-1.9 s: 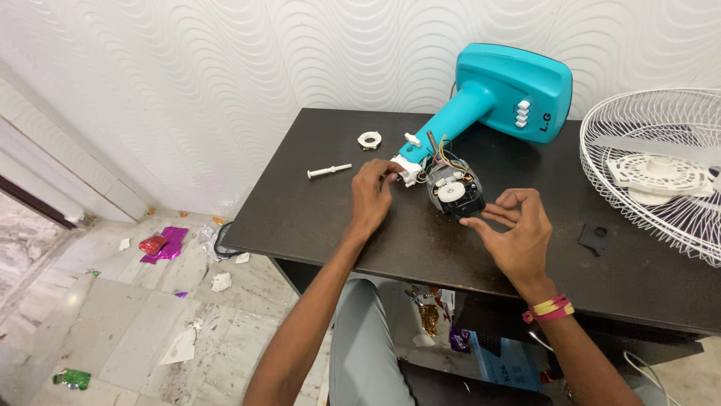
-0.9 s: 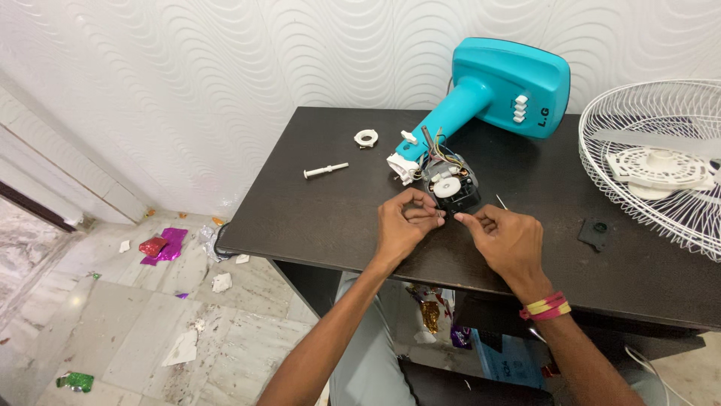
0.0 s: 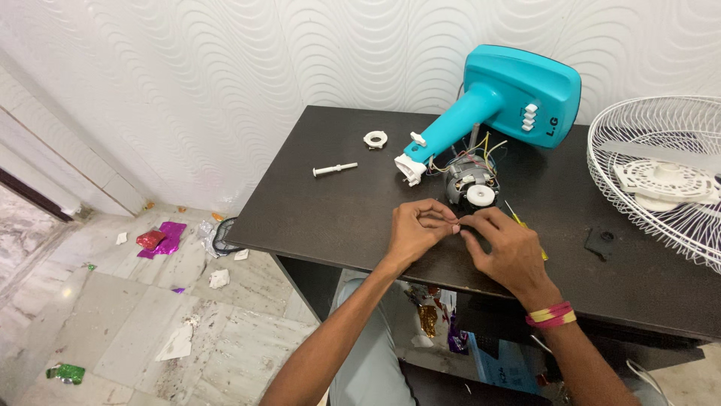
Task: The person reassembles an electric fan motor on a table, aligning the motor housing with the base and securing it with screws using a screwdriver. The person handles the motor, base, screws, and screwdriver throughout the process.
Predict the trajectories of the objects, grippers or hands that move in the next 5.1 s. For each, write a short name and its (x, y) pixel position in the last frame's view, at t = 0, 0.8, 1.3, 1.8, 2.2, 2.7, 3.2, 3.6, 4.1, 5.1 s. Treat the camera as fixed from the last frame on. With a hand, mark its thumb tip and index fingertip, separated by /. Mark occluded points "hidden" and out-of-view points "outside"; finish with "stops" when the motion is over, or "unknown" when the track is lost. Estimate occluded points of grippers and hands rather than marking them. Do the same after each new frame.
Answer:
grey fan motor with black gearbox and white gear: (473, 184) (473, 184) (487, 185) (487, 178) (490, 178) (485, 176) stops
small metal screw: (456, 223) (457, 239) (468, 223) (480, 205) (483, 201) (479, 201) (484, 200) hidden hidden hidden
left hand: (455, 228)/(452, 219) (448, 208)/(439, 184) (473, 199)/(470, 156) (472, 189)/(470, 156) (481, 199)/(478, 158) (478, 200)/(477, 157) (478, 199)/(483, 162) (477, 199)/(483, 174) (475, 196)/(477, 171) (474, 199)/(476, 173)
right hand: (466, 233)/(468, 222) (459, 242)/(463, 235) (480, 223)/(484, 216) (490, 210)/(490, 207) (490, 202)/(493, 196) (485, 202)/(488, 195) (493, 206)/(494, 197) (486, 199)/(483, 177) (492, 193)/(480, 172) (489, 203)/(479, 179)

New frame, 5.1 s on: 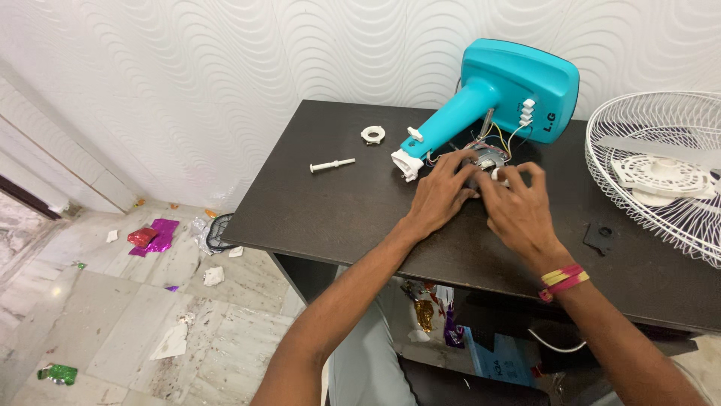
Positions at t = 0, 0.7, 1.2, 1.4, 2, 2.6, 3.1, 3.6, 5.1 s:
yellow-handled screwdriver: hidden hidden hidden hidden hidden hidden (527, 232) (536, 229) (516, 217)
left hand: (473, 195)/(476, 169) (476, 195)/(478, 172) (479, 197)/(482, 172) (479, 196)/(482, 172) (480, 201)/(483, 185) (479, 199)/(481, 187) (482, 200)/(482, 190) (483, 199)/(483, 189) (482, 200)/(484, 171)
right hand: (489, 199)/(479, 175) (486, 193)/(506, 159) (480, 192)/(504, 161) (479, 192)/(505, 163) (480, 192)/(503, 164) (481, 197)/(502, 165) (535, 238)/(554, 220) (544, 235)/(551, 228) (520, 225)/(535, 223)

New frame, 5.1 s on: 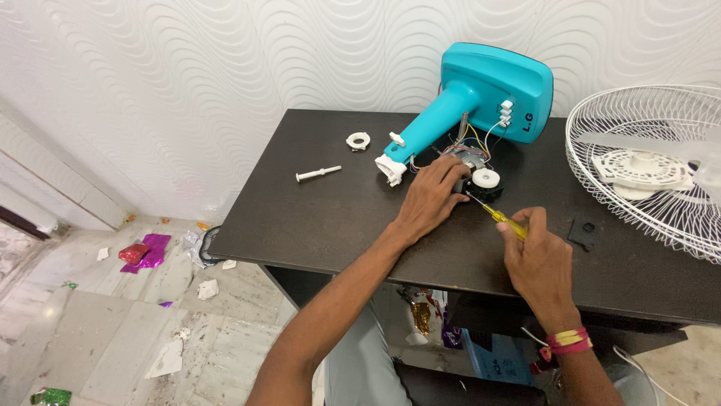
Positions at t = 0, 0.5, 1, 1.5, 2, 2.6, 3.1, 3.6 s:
left hand: (467, 202)/(467, 174) (467, 203)/(465, 172) (468, 204)/(462, 164) (470, 204)/(452, 156) stops
right hand: (505, 225)/(519, 222) (507, 221)/(519, 236) (506, 218)/(513, 230) (499, 219)/(508, 221) (497, 218)/(506, 221) (493, 219)/(503, 219) (498, 217)/(507, 217) (491, 220)/(501, 221)

